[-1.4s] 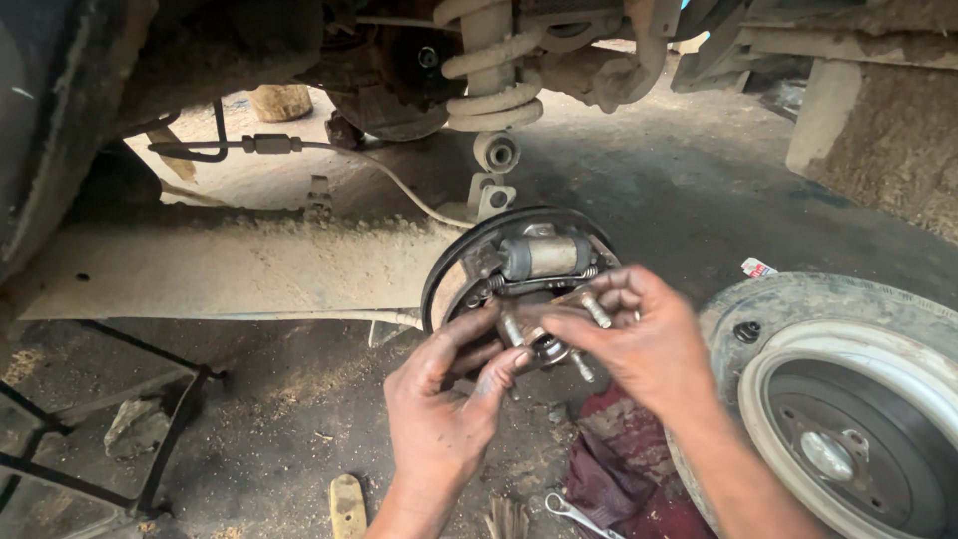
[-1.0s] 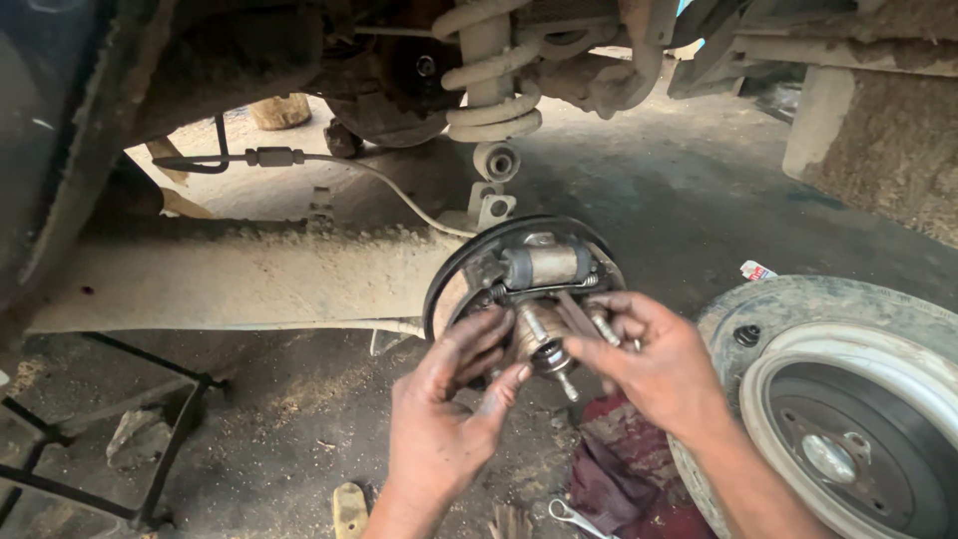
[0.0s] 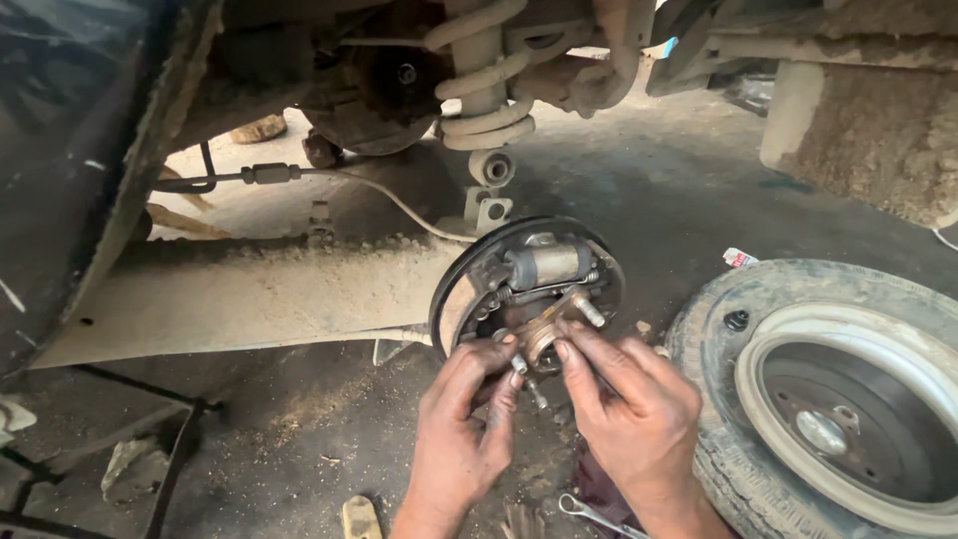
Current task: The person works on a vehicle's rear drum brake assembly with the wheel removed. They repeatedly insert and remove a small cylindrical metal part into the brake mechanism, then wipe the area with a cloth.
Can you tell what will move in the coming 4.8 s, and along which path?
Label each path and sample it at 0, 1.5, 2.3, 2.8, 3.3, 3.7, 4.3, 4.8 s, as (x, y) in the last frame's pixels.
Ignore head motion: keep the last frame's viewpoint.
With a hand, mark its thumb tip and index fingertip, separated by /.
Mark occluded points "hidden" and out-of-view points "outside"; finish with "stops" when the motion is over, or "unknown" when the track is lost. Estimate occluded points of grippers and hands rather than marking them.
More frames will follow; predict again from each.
short dark metal rod: (594, 370) (597, 359) (574, 366) (581, 361) (561, 378) (570, 377) stops
left hand: (519, 379)/(515, 346) (494, 394)/(508, 341) (492, 396)/(507, 337) (489, 394)/(504, 339) (487, 396)/(502, 341) stops
right hand: (568, 349)/(577, 324) (568, 331)/(575, 315) (549, 349)/(553, 330) (557, 338)/(561, 321) (532, 356)/(540, 342) (542, 353)/(550, 342) stops

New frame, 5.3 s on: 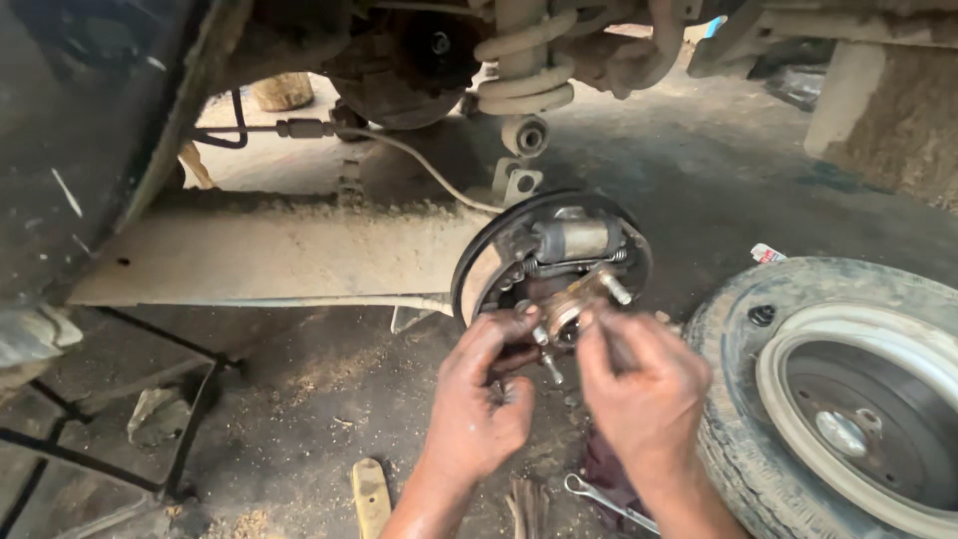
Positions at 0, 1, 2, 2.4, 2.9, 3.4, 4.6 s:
short dark metal rod: (617, 349) (596, 356) (648, 346) (627, 353) (619, 346) (601, 359) (614, 346)
left hand: (511, 381)/(528, 320) (506, 381)/(527, 322) (516, 396)/(533, 367) (533, 356)/(546, 315) (527, 359)/(540, 319) stops
right hand: (591, 314)/(594, 309) (574, 326)/(582, 320) (616, 320)/(628, 306) (601, 317)/(606, 305) (593, 319)/(600, 308) (567, 329)/(581, 315) (590, 318)/(598, 311)

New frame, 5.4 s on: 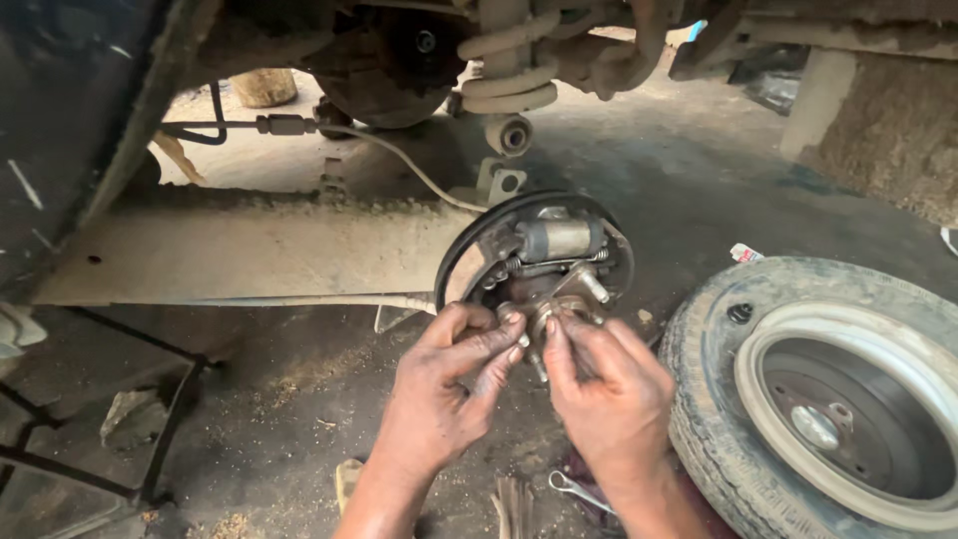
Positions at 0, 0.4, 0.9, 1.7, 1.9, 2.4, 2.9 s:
short dark metal rod: (581, 353) (615, 338) (594, 353) (594, 355) (587, 354) (565, 361) (593, 347)
left hand: (516, 357)/(523, 315) (508, 360)/(515, 320) (511, 370)/(520, 331) (516, 395)/(523, 374) (522, 396)/(526, 376) (526, 395)/(517, 380) (507, 345)/(519, 305)
right hand: (555, 329)/(566, 320) (583, 308)/(590, 302) (564, 325)/(573, 318) (567, 323)/(575, 320) (563, 326)/(571, 328) (540, 338)/(552, 330) (567, 317)/(575, 319)

